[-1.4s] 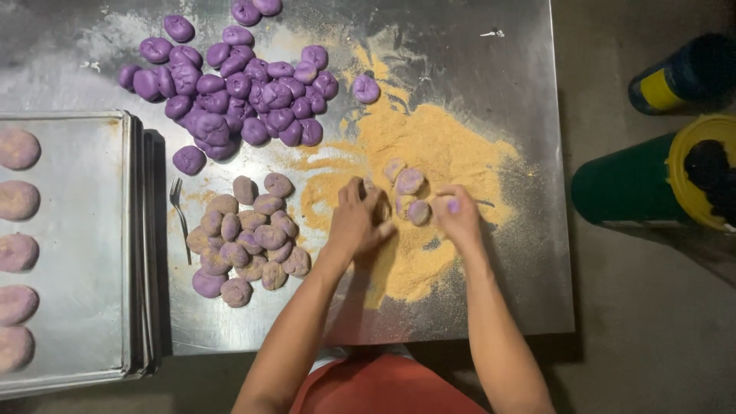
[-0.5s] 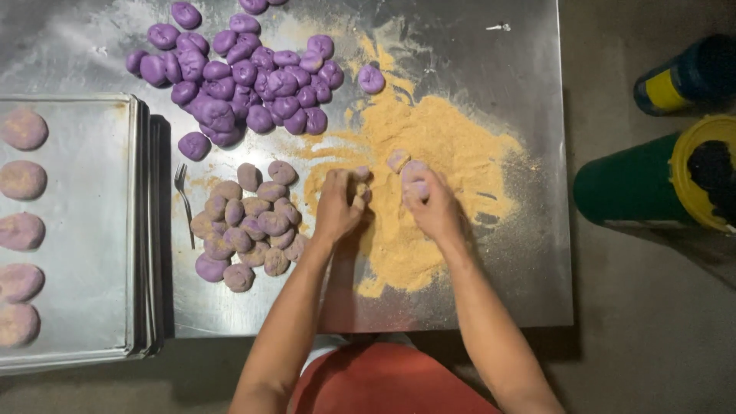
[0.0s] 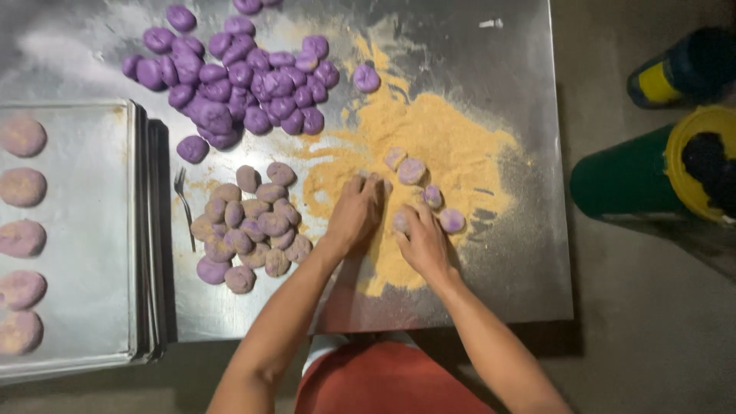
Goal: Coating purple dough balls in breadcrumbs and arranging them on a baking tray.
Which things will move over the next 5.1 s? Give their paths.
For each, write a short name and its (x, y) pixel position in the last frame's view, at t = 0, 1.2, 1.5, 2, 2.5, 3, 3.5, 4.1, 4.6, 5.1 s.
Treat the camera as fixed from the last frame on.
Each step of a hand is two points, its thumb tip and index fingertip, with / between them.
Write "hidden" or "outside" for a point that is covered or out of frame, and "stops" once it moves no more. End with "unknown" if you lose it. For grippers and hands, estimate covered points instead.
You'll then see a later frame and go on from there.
crumb-dusted purple dough ball: (411, 171) (411, 171) (427, 165) (427, 155) hidden hidden hidden hidden hidden hidden
crumb-dusted purple dough ball: (394, 158) (394, 158) (401, 157) (413, 155) hidden hidden hidden hidden hidden hidden
crumb-dusted purple dough ball: (370, 181) (297, 190) (297, 190) (297, 190) (297, 190) (297, 190) (297, 190) (297, 190) (297, 190) hidden
left hand: (374, 198)/(374, 174) (355, 186)/(355, 159) (395, 165)/(392, 156) (412, 163)/(413, 150) (394, 175)/(396, 145) (385, 193)/(391, 174) (413, 197)/(416, 184) (361, 195)/(354, 167) (306, 203)/(328, 197) (271, 209)/(262, 193)
right hand: (400, 230)/(401, 198) (415, 185)/(444, 156) (422, 173)/(436, 162) (415, 160)/(419, 144) (412, 174)/(413, 142) (422, 207)/(421, 184) (430, 206)/(431, 187) (407, 195)/(403, 177) (357, 210)/(363, 185) (315, 205)/(317, 186)

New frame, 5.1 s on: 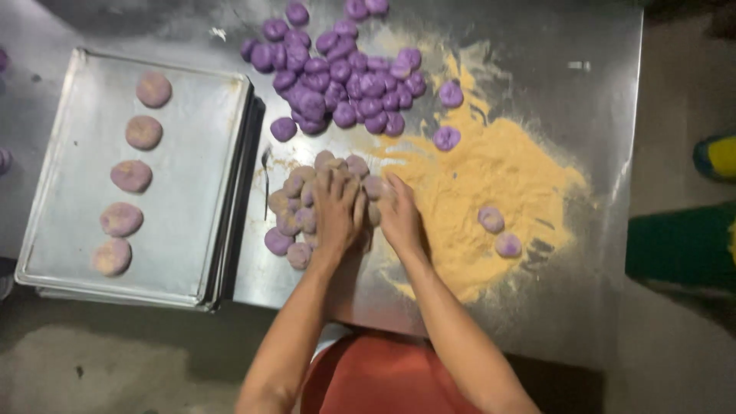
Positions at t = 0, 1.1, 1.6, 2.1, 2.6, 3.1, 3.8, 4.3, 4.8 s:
crumb-dusted purple dough ball: (507, 245) (484, 229) (518, 204) (498, 183) hidden hidden hidden hidden hidden
left hand: (352, 185)/(348, 168) (462, 253)/(453, 206) (473, 200)/(478, 182) (503, 173)/(492, 166) (478, 186)/(474, 181) (321, 197)/(322, 183) (307, 135)/(335, 135) (363, 112)/(347, 95) (351, 86)/(351, 71)
right hand: (386, 192)/(390, 176) (455, 247)/(484, 207) (494, 206)/(492, 185) (508, 169)/(494, 161) (490, 182)/(469, 183) (341, 191)/(337, 187) (309, 167)/(307, 141) (464, 129)/(481, 108) (372, 74)/(384, 48)

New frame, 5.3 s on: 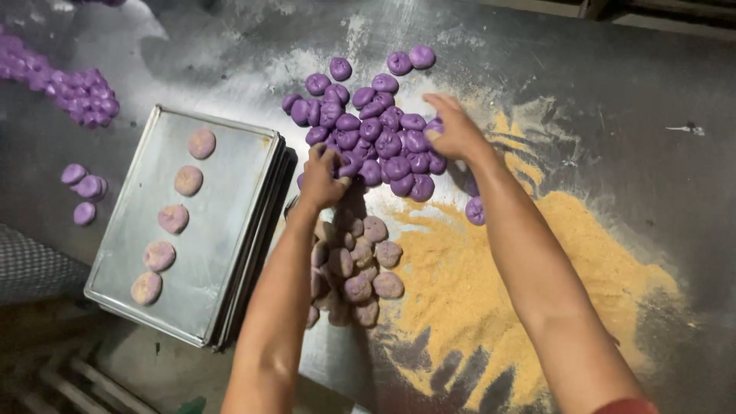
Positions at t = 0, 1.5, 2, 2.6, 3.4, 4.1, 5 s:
left hand: (350, 175)/(339, 157) (513, 288)/(517, 243) (519, 217)/(512, 201) (492, 234)/(491, 221) (488, 256)/(491, 234) (518, 266)/(515, 246) (501, 261)/(507, 248)
right hand: (429, 131)/(428, 101) (529, 266)/(525, 241) (540, 213)/(534, 206) (534, 262)/(522, 248) (524, 278)/(531, 262) (534, 281)/(547, 267) (538, 249)/(515, 236)

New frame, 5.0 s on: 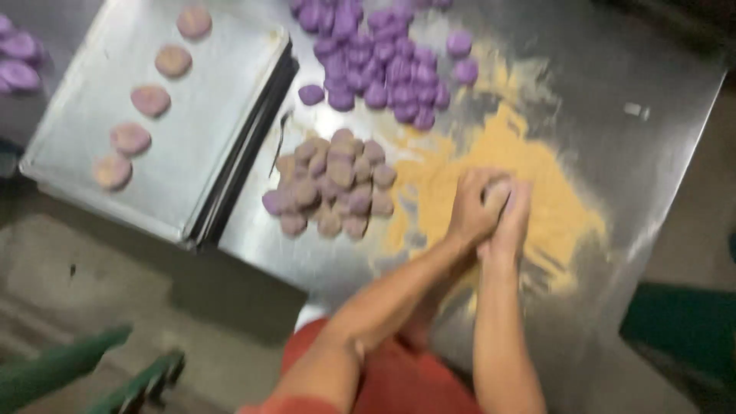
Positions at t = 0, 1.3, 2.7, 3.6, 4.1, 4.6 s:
crumb-dusted purple dough ball: hidden hidden hidden (322, 258) (308, 239) (308, 239)
left hand: (503, 197)/(509, 187) (477, 220)/(485, 211) (316, 221)/(314, 197) (347, 268)/(341, 243) (469, 208)/(477, 209) (443, 195)/(440, 173)
right hand: (530, 194)/(509, 182) (478, 238)/(497, 210) (324, 222)/(330, 193) (503, 187)/(522, 167) (481, 223)/(491, 201) (429, 235)/(435, 219)

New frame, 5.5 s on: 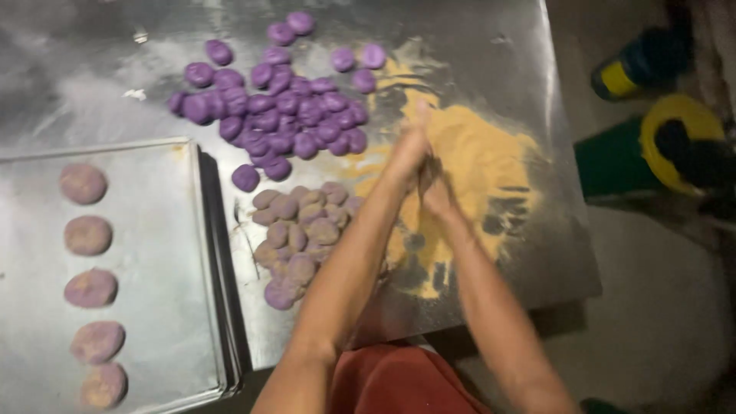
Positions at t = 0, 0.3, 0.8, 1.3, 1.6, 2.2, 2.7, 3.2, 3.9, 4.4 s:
bunch of purple dough balls: hidden hidden hidden (313, 133) (309, 134) (302, 138) (448, 189) (482, 180) (460, 174) (472, 176)
bunch of purple dough balls: hidden hidden hidden (257, 140) (258, 144) (257, 143) (348, 158) (439, 172) (430, 176) (429, 178)
left hand: (422, 104)/(433, 117) (453, 109)/(472, 122) (283, 151)/(244, 124) (272, 149)/(234, 125) (264, 141)/(238, 134) (261, 138)/(247, 131) (294, 158)/(293, 134) (435, 172)/(413, 149) (442, 194)/(427, 150) (442, 183)/(428, 161)
right hand: (477, 146)/(480, 133) (477, 153)/(473, 140) (504, 184)/(505, 173) (303, 111)/(322, 131) (304, 124)/(331, 122) (295, 126)/(307, 124) (448, 177)/(461, 165) (507, 210)/(509, 209) (456, 173)/(470, 136) (451, 202)/(452, 155)

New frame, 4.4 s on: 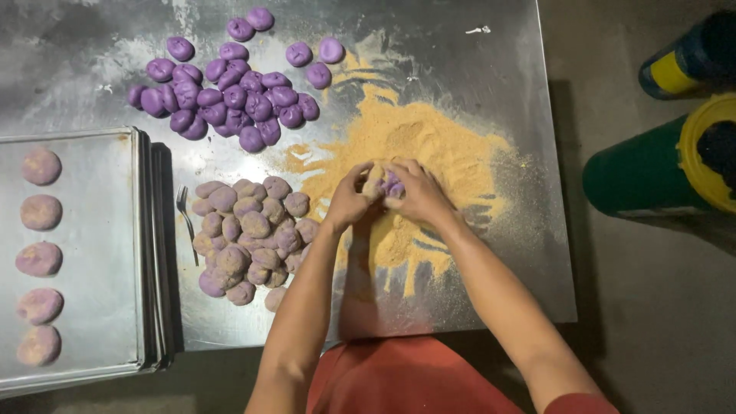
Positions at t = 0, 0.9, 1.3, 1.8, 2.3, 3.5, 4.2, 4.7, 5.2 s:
bunch of purple dough balls: (393, 183) (406, 181) (390, 186) (393, 176) (396, 165) hidden hidden hidden hidden
left hand: (382, 188)/(373, 164) (350, 180)/(344, 179) (361, 211)/(354, 196) (371, 184)/(376, 170) (356, 172)/(361, 170) (402, 209)/(414, 173) (399, 201)/(403, 182) (400, 211)/(402, 186) (323, 251)/(317, 232)
right hand: (384, 209)/(387, 159) (396, 214)/(394, 187) (403, 193)/(387, 177) (396, 174)/(396, 168) (388, 161)/(394, 145) (421, 205)/(436, 179) (451, 203)/(453, 186) (438, 206)/(439, 190) (368, 222)/(364, 225)

